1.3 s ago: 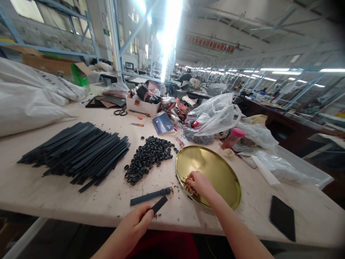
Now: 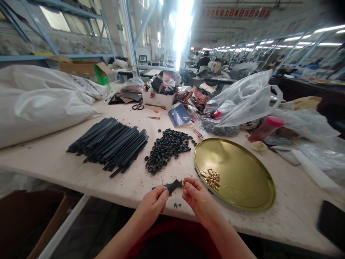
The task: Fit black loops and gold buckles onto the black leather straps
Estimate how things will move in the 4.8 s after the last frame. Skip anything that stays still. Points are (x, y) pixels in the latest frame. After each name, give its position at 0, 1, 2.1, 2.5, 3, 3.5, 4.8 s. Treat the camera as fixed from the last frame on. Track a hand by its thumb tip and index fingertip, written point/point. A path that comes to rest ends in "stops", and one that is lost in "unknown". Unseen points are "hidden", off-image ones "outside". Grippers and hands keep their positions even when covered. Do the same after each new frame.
black leather strap: (171, 188) (171, 193) (161, 176) (157, 179) (160, 185) (163, 190) (163, 201)
gold buckle: (183, 183) (169, 198) hidden hidden hidden hidden hidden
black loop: hidden hidden (174, 161) (172, 164) (171, 180) (170, 189) (167, 198)
left hand: (170, 190)/(170, 203) (172, 199)/(171, 205) (165, 181)/(164, 186) (161, 181)/(161, 186) (164, 186)/(166, 191) (166, 195)/(165, 201) (166, 203)/(166, 201)
right hand: (186, 184)/(186, 181) (176, 193)/(175, 197) (176, 161)/(174, 163) (171, 166)/(175, 167) (167, 183)/(173, 185) (172, 189)/(172, 189) (170, 195)/(173, 201)

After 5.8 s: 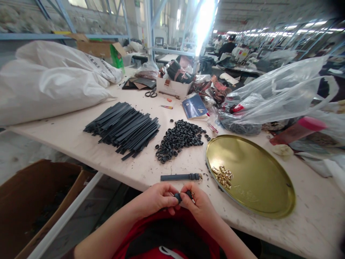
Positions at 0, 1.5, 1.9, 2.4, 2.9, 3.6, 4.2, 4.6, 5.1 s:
black leather strap: (180, 197) (174, 174) stops
gold buckle: (193, 200) hidden hidden hidden hidden hidden (196, 171) stops
black leather strap: hidden hidden (146, 171) (162, 177) (162, 178) (174, 168) (173, 185) (173, 194) (171, 196)
black loop: hidden hidden hidden hidden (181, 151) (185, 168) (174, 185) stops
left hand: (181, 203)/(182, 198) (142, 141)/(141, 140) (155, 154)/(153, 155) (166, 173)/(162, 173) (166, 177)/(168, 170) (170, 176)/(169, 182) (171, 186)/(171, 196) (167, 193)/(165, 199) (168, 186)/(169, 184)
right hand: (182, 195)/(182, 197) (189, 169)/(187, 169) (188, 157)/(184, 154) (179, 153)/(178, 154) (180, 154)/(182, 154) (187, 167)/(184, 163) (177, 184)/(173, 181) (180, 195)/(173, 191) (177, 199)/(173, 201)

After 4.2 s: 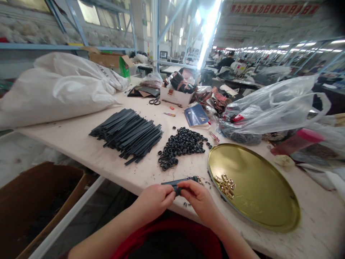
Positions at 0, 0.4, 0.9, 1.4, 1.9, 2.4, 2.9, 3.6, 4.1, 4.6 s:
black leather strap: (177, 192) (177, 201) (175, 203) (194, 183) (188, 187) (185, 190) (180, 176) (182, 180) (186, 195) (185, 196)
gold buckle: hidden hidden hidden hidden hidden (217, 173) (185, 181) (192, 179) (192, 188) (181, 198)
left hand: (176, 193)/(174, 203) (171, 200)/(169, 206) (172, 193)/(173, 191) (183, 193)/(180, 203) (187, 194)/(185, 193) (184, 195)/(184, 202) (186, 182)/(185, 186) (181, 185)/(179, 197) (184, 199)/(188, 205) (186, 200)/(182, 206)
right hand: (181, 191)/(177, 188) (183, 203)/(177, 198) (181, 207)/(176, 208) (182, 193)/(185, 187) (190, 189)/(185, 189) (218, 174)/(215, 177) (187, 192)/(182, 177) (193, 180)/(193, 178) (193, 188)/(192, 188) (188, 194)/(186, 199)

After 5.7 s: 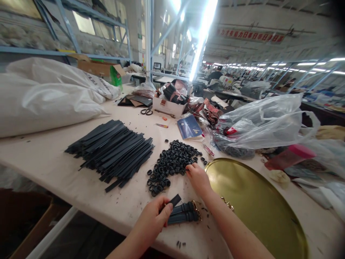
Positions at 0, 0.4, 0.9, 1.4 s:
black leather strap: (173, 202) (176, 196) (177, 220) (177, 240)
black loop: (187, 170) (184, 187) (179, 218) (178, 238)
left hand: (172, 205)/(172, 212) (174, 199)/(176, 203) (178, 224)/(178, 230) (172, 239)/(169, 227)
right hand: (188, 171)/(185, 171) (184, 188)/(183, 187) (181, 221)/(181, 214) (185, 230)/(178, 233)

